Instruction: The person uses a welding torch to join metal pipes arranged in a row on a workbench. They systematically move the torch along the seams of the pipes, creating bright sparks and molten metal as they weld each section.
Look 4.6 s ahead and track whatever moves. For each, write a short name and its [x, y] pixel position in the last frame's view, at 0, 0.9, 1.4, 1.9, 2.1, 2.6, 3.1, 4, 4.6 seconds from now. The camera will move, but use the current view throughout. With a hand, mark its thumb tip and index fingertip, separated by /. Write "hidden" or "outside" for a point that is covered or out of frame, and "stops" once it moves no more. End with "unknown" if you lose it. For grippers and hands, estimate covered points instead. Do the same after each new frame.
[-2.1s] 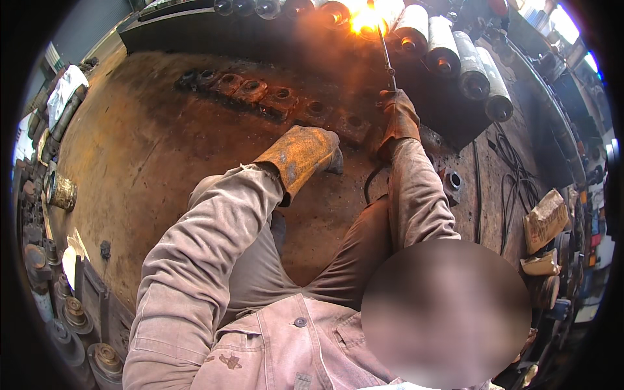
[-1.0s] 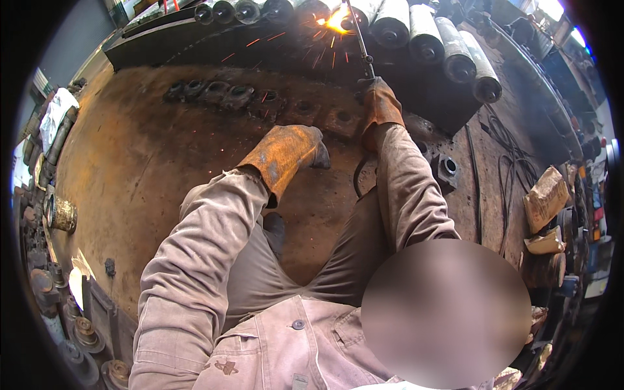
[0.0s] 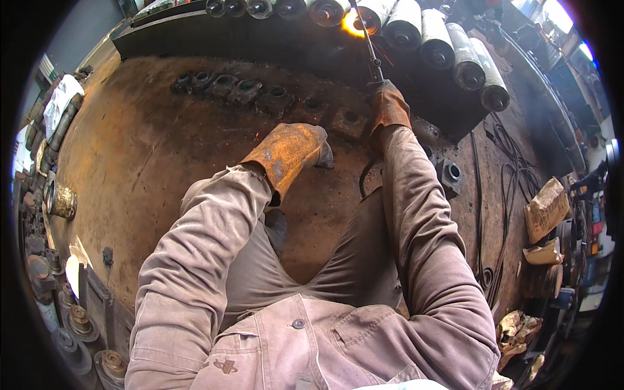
gas welding torch: [375, 64] [377, 64] [377, 61] [375, 60] [376, 62] [374, 64] [373, 60] [390, 60] [392, 66]
right hand: [370, 88]/[368, 84] [374, 91]/[374, 87] [369, 91]/[370, 82] [368, 92]/[370, 79] [369, 90]/[371, 80] [368, 88]/[374, 91] [371, 84]/[378, 86] [383, 87]/[389, 93] [385, 94]/[393, 95]

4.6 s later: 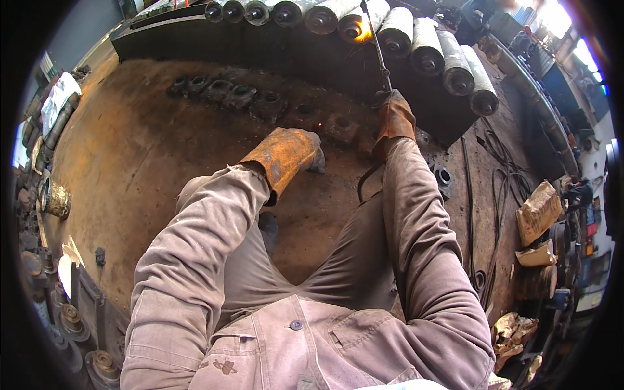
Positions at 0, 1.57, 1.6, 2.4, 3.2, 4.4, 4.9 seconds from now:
gas welding torch: [385, 73] [388, 80] [391, 80] [376, 81] [382, 80] [379, 89] [376, 89]
left hand: [312, 169]/[309, 154] [312, 161]/[310, 154] [313, 161]/[311, 153] [307, 165]/[303, 156] [325, 181]/[324, 165] [332, 173]/[323, 160] [325, 171]/[318, 160]
right hand: [378, 101]/[386, 101] [377, 99]/[378, 105] [378, 99]/[379, 105] [360, 95]/[358, 97] [385, 103]/[390, 107] [385, 107]/[391, 110] [381, 103]/[386, 109]

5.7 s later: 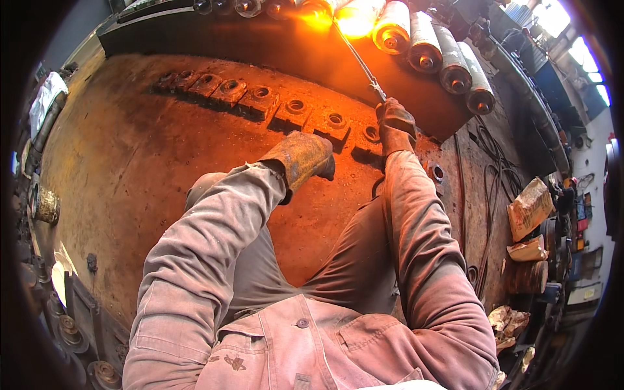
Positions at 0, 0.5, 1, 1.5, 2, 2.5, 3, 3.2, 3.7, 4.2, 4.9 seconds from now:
gas welding torch: [374, 84] [372, 84] [367, 84] [369, 84] [360, 79] [363, 77] [372, 81] [376, 83] [373, 81] [375, 88] [378, 85]
right hand: [382, 104]/[386, 107] [378, 104]/[384, 107] [377, 103]/[382, 104] [375, 103]/[382, 106] [374, 101]/[376, 102] [371, 99]/[375, 100] [362, 96]/[357, 96] [364, 97]/[360, 96] [360, 91]/[359, 91] [368, 99]/[368, 99] [359, 91]/[360, 92]

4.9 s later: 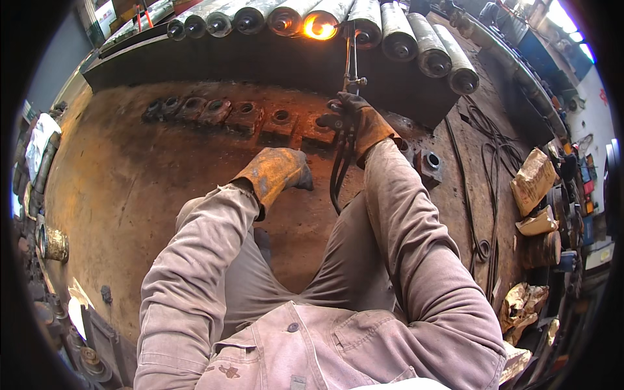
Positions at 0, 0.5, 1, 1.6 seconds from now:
gas welding torch: [351, 82] [344, 71] [333, 67] [339, 79]
right hand: [333, 92]/[334, 92] [333, 91]/[332, 94] [335, 94]/[340, 95] [350, 102]/[352, 98]

